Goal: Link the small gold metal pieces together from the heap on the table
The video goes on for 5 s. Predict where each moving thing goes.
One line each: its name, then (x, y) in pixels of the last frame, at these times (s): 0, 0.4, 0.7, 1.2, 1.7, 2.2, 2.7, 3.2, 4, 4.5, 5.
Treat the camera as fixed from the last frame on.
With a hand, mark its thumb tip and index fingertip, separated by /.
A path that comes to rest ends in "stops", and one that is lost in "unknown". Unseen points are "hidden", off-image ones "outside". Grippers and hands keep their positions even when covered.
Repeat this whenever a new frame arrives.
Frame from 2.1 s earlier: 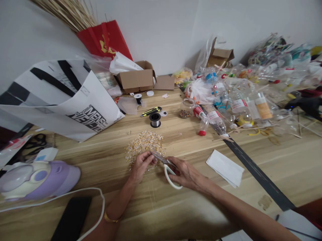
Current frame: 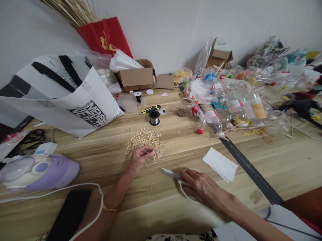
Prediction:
short chain of linked gold pieces: (153, 152) (155, 152) (155, 152) (157, 152) (158, 150) (156, 149) (156, 148) (156, 148) (157, 149) (156, 149) (149, 165)
left hand: (155, 153)/(154, 151) (156, 154)/(155, 150) (156, 154)/(155, 150) (157, 154)/(157, 151) (155, 154)/(156, 151) (152, 150)/(153, 147) (152, 150)/(152, 147) (150, 149)/(151, 147) (150, 155)/(151, 151) (150, 155)/(150, 151) (143, 166)/(144, 160)
right hand: (184, 184)/(178, 179) (174, 175)/(169, 170) (155, 160)/(155, 152) (156, 158)/(156, 153) (160, 151)/(162, 152) (162, 150)/(162, 151) (164, 149)/(163, 151) (163, 149)/(163, 151) (165, 149)/(162, 150) (165, 149)/(162, 149) (157, 170)/(157, 171)

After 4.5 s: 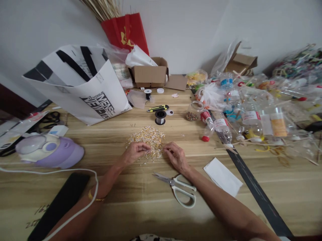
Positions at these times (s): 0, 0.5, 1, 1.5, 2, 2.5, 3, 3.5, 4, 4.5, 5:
short chain of linked gold pieces: (157, 149) (147, 163) (142, 173) (140, 173) (150, 171) (152, 171) (151, 172) (144, 171) stops
left hand: (150, 153)/(150, 150) (141, 163)/(143, 157) (134, 172)/(140, 170) (128, 168)/(131, 170) (148, 172)/(155, 165) (152, 172)/(157, 169) (150, 171)/(151, 172) (146, 159)/(147, 162) (140, 154)/(144, 153) (140, 152)/(142, 155) (141, 153)/(142, 156)
right hand: (166, 150)/(162, 150) (154, 170)/(154, 170) (155, 178)/(154, 179) (152, 172)/(152, 174) (155, 172)/(153, 173) (157, 174)/(155, 173) (156, 174)/(154, 171) (155, 172)/(156, 173) (147, 152)/(143, 150) (152, 148)/(154, 150) (149, 150)/(146, 144)

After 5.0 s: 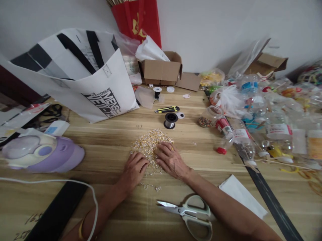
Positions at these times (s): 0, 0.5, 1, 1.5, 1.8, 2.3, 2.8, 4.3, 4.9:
left hand: (148, 162)/(149, 166) (147, 162)/(152, 156) (152, 166)/(155, 156) (152, 166)/(156, 156) (152, 166)/(156, 156) (152, 165)/(154, 153) (152, 165)/(154, 156) (150, 154)/(158, 146) (158, 134)/(158, 135)
right hand: (158, 160)/(154, 153) (161, 156)/(158, 154) (158, 158)/(155, 147) (168, 150)/(166, 151) (172, 147)/(170, 146) (158, 160)/(154, 149) (171, 145)/(168, 141) (173, 144)/(171, 146) (177, 140)/(177, 143)

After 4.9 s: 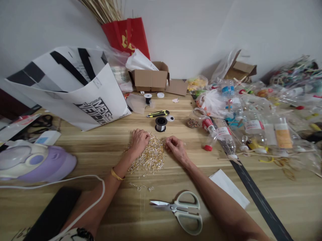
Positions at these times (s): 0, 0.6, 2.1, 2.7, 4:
small gold metal piece: (149, 137) (151, 136) (149, 137) (150, 138) (156, 154)
left hand: (150, 137)/(149, 138) (151, 136)/(151, 138) (150, 137)/(150, 137) (150, 140)/(150, 139) (153, 156)/(154, 159)
right hand: (166, 141)/(167, 144) (166, 141)/(167, 144) (166, 142)/(166, 144) (166, 142)/(167, 144) (160, 155)/(157, 153)

